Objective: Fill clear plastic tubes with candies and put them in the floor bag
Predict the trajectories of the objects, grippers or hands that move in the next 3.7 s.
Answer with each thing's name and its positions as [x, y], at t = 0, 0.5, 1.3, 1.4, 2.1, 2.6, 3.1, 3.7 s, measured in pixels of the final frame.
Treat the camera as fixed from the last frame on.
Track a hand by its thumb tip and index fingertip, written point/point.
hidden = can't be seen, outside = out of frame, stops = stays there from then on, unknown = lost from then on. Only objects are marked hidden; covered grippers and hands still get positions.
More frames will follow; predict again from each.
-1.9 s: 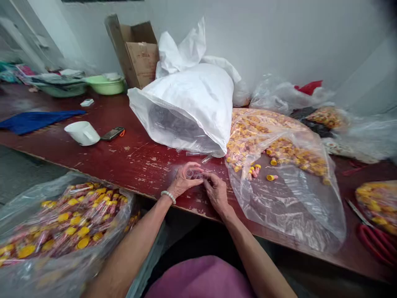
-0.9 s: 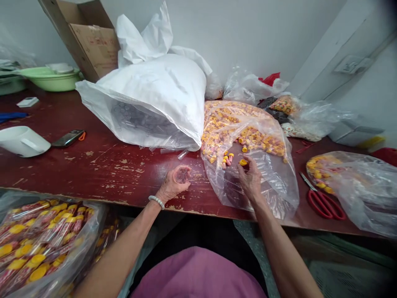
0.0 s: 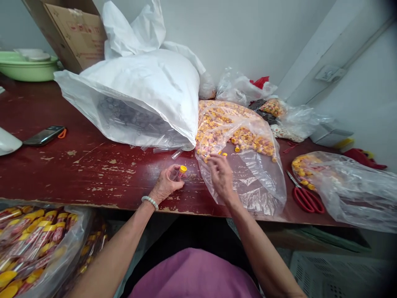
pink candy with yellow cap: hidden hidden hidden hidden [185, 160] [177, 170] [178, 169] hidden
pink candy with yellow cap: hidden hidden hidden hidden hidden hidden [223, 158] [176, 172]

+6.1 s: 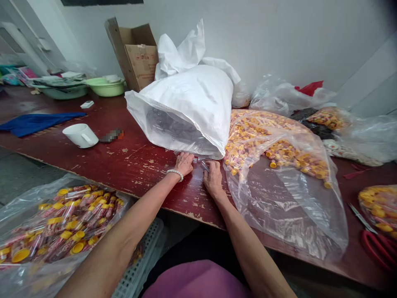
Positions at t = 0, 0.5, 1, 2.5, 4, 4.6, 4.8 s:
bunch of clear plastic tubes: [200, 163] [203, 164] [209, 167] [204, 179] [168, 173] [157, 166] [167, 170]
left hand: [189, 164]/[194, 162] [193, 163]/[198, 159] [201, 166]/[203, 166] [203, 183]/[207, 176] [180, 170]/[180, 169] [167, 168]/[164, 159] [170, 169]/[168, 160]
right hand: [209, 170]/[206, 163] [208, 173]/[206, 164] [214, 169]/[218, 162] [207, 178]/[209, 168] [167, 167]/[174, 148] [176, 161]/[174, 157] [180, 178]/[180, 166]

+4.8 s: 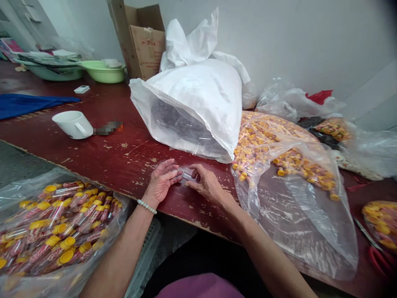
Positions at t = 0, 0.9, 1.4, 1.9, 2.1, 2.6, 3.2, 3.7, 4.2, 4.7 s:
bunch of clear plastic tubes: [174, 172] [208, 181] [212, 180] [213, 178] [213, 180] [219, 188] [219, 190] stops
pink candy with yellow cap: hidden hidden hidden hidden hidden hidden [243, 190] [229, 190] [228, 188] [230, 191]
pink candy with yellow cap: hidden hidden hidden hidden hidden hidden hidden [281, 199] [276, 197] [240, 195]
left hand: [178, 172]/[174, 161] [223, 191]/[218, 177] [225, 189]/[218, 177] [225, 188]/[218, 176] [225, 189]/[218, 176] [232, 200]/[226, 185] [228, 202]/[226, 188] [226, 202]/[227, 191] [230, 201]/[227, 188] [229, 201]/[228, 190]
right hand: [187, 182]/[188, 169] [216, 196]/[210, 172] [258, 171]/[257, 168] [236, 154]/[239, 150] [246, 163]/[246, 159] [287, 170]/[284, 167] [245, 193]/[243, 183] [238, 198]/[230, 191] [285, 204]/[279, 196] [240, 199]/[231, 190]

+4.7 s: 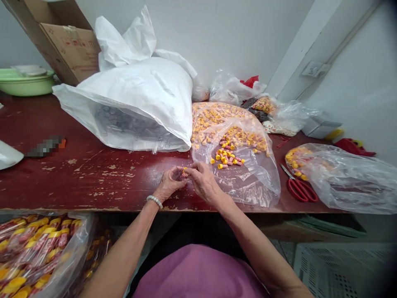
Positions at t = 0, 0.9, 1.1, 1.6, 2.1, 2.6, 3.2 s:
pink candy with yellow cap: hidden hidden [207, 157] [178, 169] [180, 168] hidden hidden
right hand: [190, 175]/[182, 170] [221, 167]/[216, 164] [206, 160]/[204, 156] [179, 175]/[178, 171] [213, 160]/[212, 157] [182, 174]/[174, 165] [165, 153]/[166, 146]

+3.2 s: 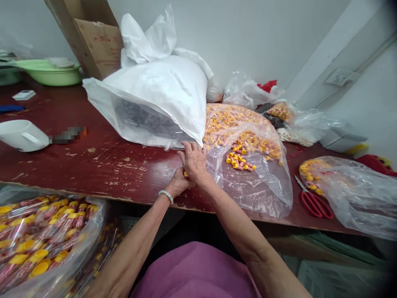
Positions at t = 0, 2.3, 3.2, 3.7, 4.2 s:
bunch of clear plastic tubes: hidden hidden hidden [150, 177] [165, 155]
left hand: [197, 182]/[196, 174] [172, 144]/[172, 136] [148, 162]/[146, 156] [146, 181]/[159, 170] [167, 157]/[169, 153]
right hand: [181, 151]/[182, 144] [242, 237]/[231, 239] [181, 148]/[177, 149] [182, 144]/[179, 146] [183, 143]/[180, 144]

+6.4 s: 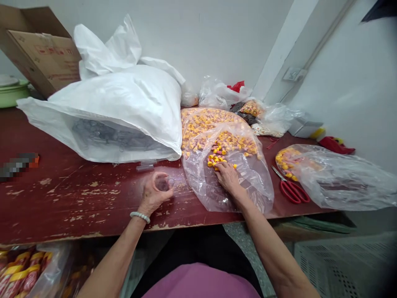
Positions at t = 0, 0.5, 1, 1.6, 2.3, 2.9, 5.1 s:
bunch of clear plastic tubes: [162, 183] [167, 185] [165, 188] [166, 188] [169, 188] [169, 187] [170, 185]
pink candy with yellow cap: [217, 169] [181, 176] [170, 188] [173, 186] [176, 189] [176, 188] [178, 182]
pink candy with yellow cap: hidden hidden hidden hidden [189, 175] [169, 182] hidden
left hand: [174, 187]/[167, 176] [177, 189]/[171, 179] [173, 194]/[170, 181] [174, 193]/[172, 182] [173, 196]/[173, 185] [173, 195]/[173, 184] [177, 192]/[173, 183]
right hand: [220, 169]/[216, 165] [184, 175]/[183, 171] [171, 194]/[166, 189] [206, 166]/[206, 161] [192, 173]/[189, 172] [183, 191]/[166, 186] [199, 162]/[198, 160]

